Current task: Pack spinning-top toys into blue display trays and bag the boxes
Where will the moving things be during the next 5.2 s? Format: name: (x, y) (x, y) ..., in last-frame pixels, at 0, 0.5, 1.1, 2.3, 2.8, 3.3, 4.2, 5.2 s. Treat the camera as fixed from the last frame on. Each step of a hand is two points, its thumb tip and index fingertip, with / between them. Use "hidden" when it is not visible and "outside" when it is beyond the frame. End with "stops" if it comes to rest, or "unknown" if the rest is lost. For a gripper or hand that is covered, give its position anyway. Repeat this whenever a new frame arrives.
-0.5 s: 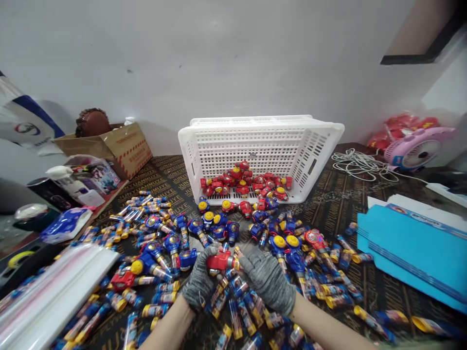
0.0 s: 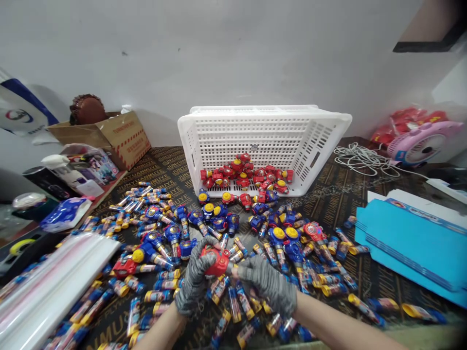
red spinning-top launcher head: (215, 262) (212, 255) (232, 238) (277, 208) stops
printed toy handle tube: (235, 269) (233, 270) (250, 246) (291, 221) stops
blue spinning-top launcher head: hidden hidden hidden hidden (215, 244) (201, 239) hidden hidden
printed toy handle tube: hidden hidden hidden (232, 237) (231, 251) (217, 250) hidden hidden
blue spinning-top launcher head: hidden hidden hidden hidden hidden hidden (216, 219) (215, 274)
printed toy handle tube: hidden hidden hidden hidden hidden hidden (262, 240) (235, 272)
left hand: (214, 254)/(217, 248) (213, 250)/(216, 245) (227, 227)/(233, 224) unknown
right hand: (231, 271)/(237, 288) (230, 257)/(229, 285) (250, 245)/(246, 246) (234, 244)/(232, 234) (228, 245)/(227, 250) (228, 241)/(225, 242) (260, 242)/(259, 231) (235, 278)/(233, 268)

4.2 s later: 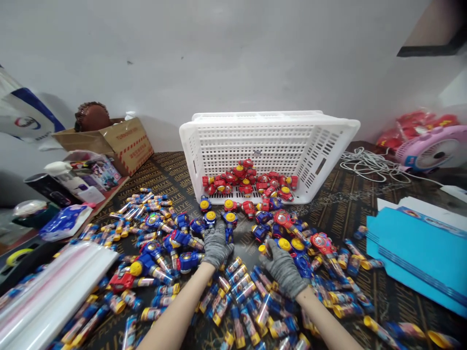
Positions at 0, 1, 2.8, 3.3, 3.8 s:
blue spinning-top launcher head: (217, 229) (216, 295) hidden hidden hidden
printed toy handle tube: (266, 252) (238, 293) hidden hidden hidden
blue and yellow launcher head: (210, 218) (210, 218) (215, 236) (212, 258) (209, 261)
printed toy handle tube: hidden hidden (232, 239) (230, 263) (226, 267)
left hand: (231, 245)/(226, 227) (224, 272)/(227, 274) (214, 226)/(217, 227) (212, 247)/(212, 245) (210, 247)/(211, 247)
right hand: (264, 254)/(262, 242) (238, 300)/(236, 288) (237, 245)/(232, 234) (230, 268)/(229, 261) (222, 275)/(224, 270)

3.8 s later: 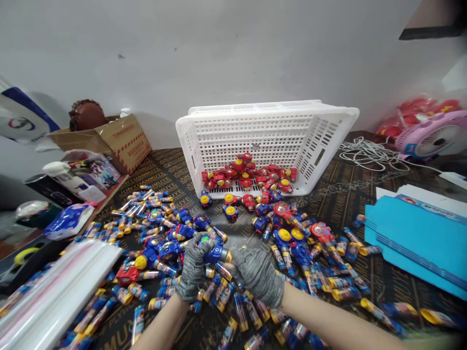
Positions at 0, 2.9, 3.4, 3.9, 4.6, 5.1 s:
blue spinning-top launcher head: hidden (218, 270) (214, 268) (213, 249) hidden hidden
blue and yellow launcher head: (231, 213) (231, 213) (231, 213) (231, 213) (229, 209) (231, 228)
left hand: (212, 239)/(213, 239) (222, 256)/(223, 255) (214, 260)/(212, 254) (221, 236)/(220, 239) (243, 213)/(241, 206) (231, 217)/(233, 221)
right hand: (224, 264)/(226, 260) (231, 270)/(244, 289) (228, 272)/(234, 281) unknown

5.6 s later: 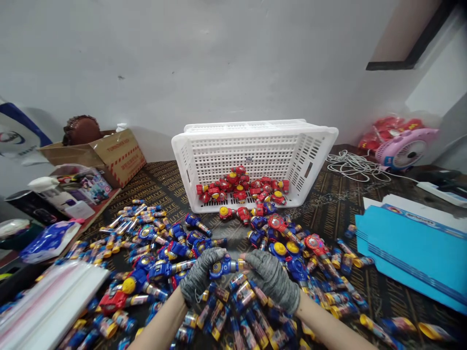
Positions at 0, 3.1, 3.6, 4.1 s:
red and yellow launcher head: (226, 213) (224, 270) (225, 258) (271, 234)
printed toy handle tube: hidden (241, 274) (245, 268) (286, 248)
left hand: (222, 251)/(223, 252) (222, 258)/(222, 257) (229, 246)/(228, 250) (250, 214)/(242, 208)
right hand: (248, 270)/(241, 258) (242, 283)/(241, 270) (247, 269)/(242, 265) (286, 246)/(287, 238)

